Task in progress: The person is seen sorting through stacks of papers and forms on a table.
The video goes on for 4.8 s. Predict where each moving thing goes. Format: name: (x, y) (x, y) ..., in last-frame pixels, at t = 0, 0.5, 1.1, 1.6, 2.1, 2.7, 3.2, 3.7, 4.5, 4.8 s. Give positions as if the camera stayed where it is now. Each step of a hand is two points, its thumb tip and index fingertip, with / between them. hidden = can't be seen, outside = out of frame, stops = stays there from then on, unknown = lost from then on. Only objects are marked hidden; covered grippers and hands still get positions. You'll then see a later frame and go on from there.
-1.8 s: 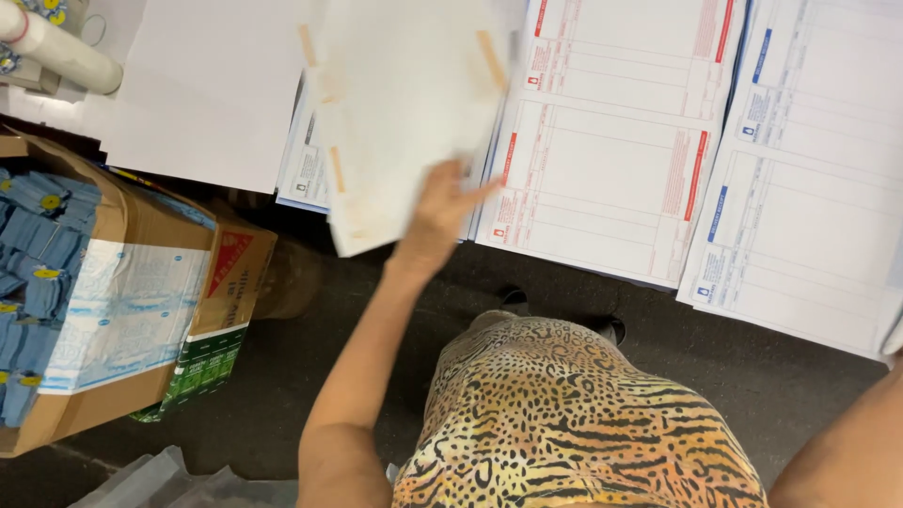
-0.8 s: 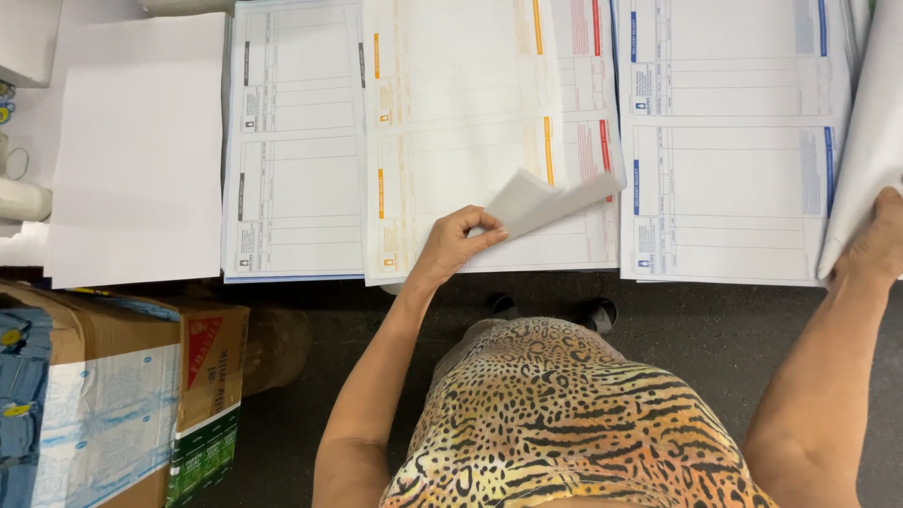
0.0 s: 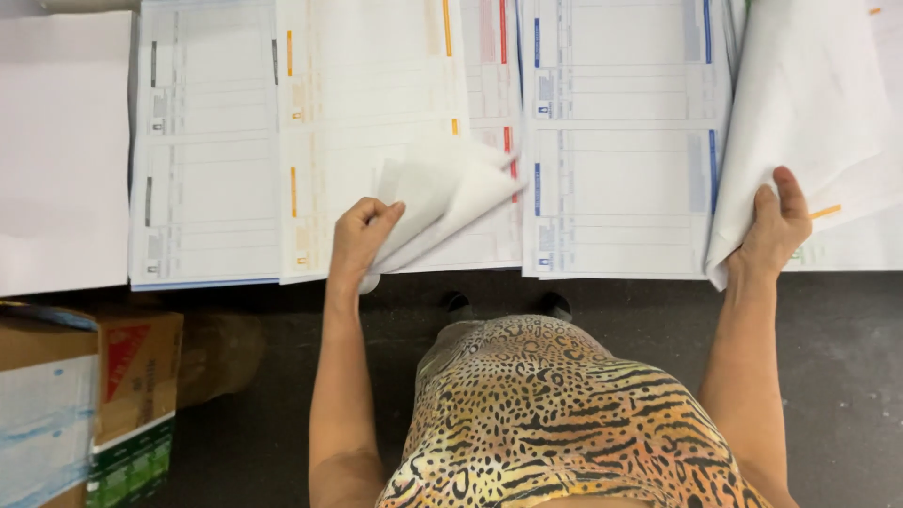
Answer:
set of forms with orange-printed top sheet: (378, 134) (452, 135) (569, 129) (614, 81) (729, 122) (828, 102) hidden hidden hidden hidden
stack of collated white forms: (804, 120) (896, 115) outside outside outside (892, 88) outside (704, 109) (789, 20) (813, 39)
left hand: (398, 205)/(390, 225) (505, 198)/(532, 172) (613, 247)/(600, 243) (610, 194)/(601, 165) (777, 263)/(778, 250) outside/(900, 133) outside (578, 79)/(565, 59) outside (574, 1)/outside
right hand: (764, 191)/(777, 171) outside outside outside outside outside outside (873, 96)/(878, 85) outside outside

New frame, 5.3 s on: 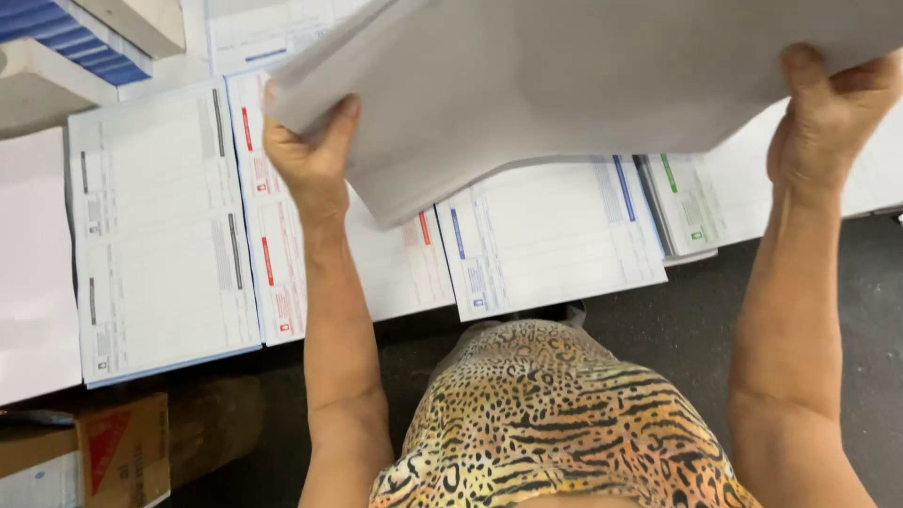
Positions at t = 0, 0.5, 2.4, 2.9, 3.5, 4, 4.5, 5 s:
stack of collated white forms: (550, 78) (550, 62) hidden hidden hidden hidden (899, 110) (899, 110)
blank pale pink sheet: (35, 265) (35, 265) (35, 265) (35, 265) outside outside (285, 158) (453, 121)
left hand: (355, 109)/(322, 79) (370, 108)/(284, 51) (445, 228)/(438, 195) (46, 397)/(9, 368) outside (27, 308)/(19, 297) (371, 141)/(365, 103) (577, 115)/(568, 72)
right hand: (787, 76)/(813, 52) (724, 82)/(764, 36) (749, 94)/(745, 73) (481, 213)/(482, 181) (495, 207)/(505, 180) (505, 215)/(515, 178) (771, 275)/(778, 252) outside

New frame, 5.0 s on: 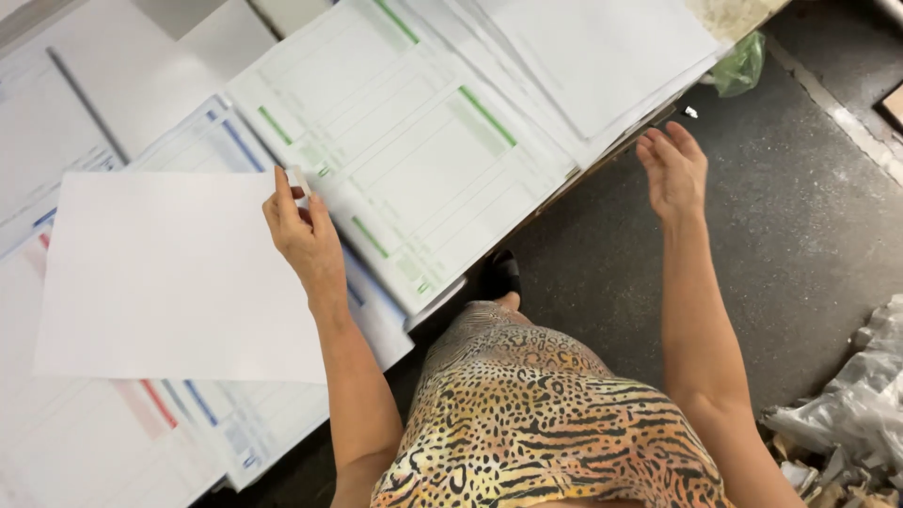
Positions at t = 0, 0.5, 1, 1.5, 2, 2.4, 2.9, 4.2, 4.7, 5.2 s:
stack of collated white forms: (593, 56) (593, 56) (557, 37) (562, 28) (573, 28) (579, 25) outside (625, 18) (639, 24) outside
blank pale pink sheet: (183, 275) (288, 243) stops
left hand: (314, 200)/(279, 169) (495, 131)/(471, 88) (661, 121)/(641, 69) (667, 145)/(639, 74) (649, 144)/(636, 78) (657, 145)/(635, 80) (596, 83)/(595, 64) (533, 87)/(506, 89) (552, 86)/(547, 109) (562, 92)/(562, 115)
right hand: (661, 138)/(668, 124) (693, 60)/(705, 36) (654, 41)/(660, 41) (646, 19)/(647, 29) (663, 1)/(649, 9) (671, 23)/(649, 24) outside/(638, 3) outside outside outside

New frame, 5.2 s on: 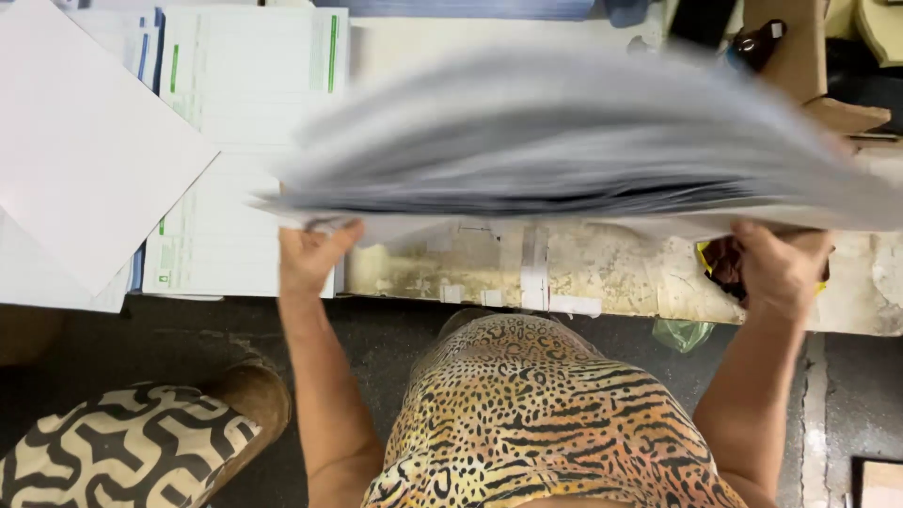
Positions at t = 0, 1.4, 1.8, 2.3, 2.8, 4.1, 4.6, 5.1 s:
stack of collated white forms: (564, 162) (488, 205) (509, 231) (503, 215) (538, 123) (521, 167) (461, 221) (495, 202)
left hand: (345, 212)/(328, 229) (394, 176)/(386, 143) (415, 214)/(437, 173) (417, 197)/(395, 171) (312, 190)/(309, 213) (395, 149)/(401, 136) (383, 172)/(382, 140) (385, 223)/(371, 194)
right hand: (747, 215)/(798, 169) (597, 208)/(591, 168) (580, 241)/(604, 177) (587, 211)/(608, 179) (765, 198)/(741, 222) (627, 151)/(634, 140) (571, 271)/(535, 235) (585, 211)/(599, 194)

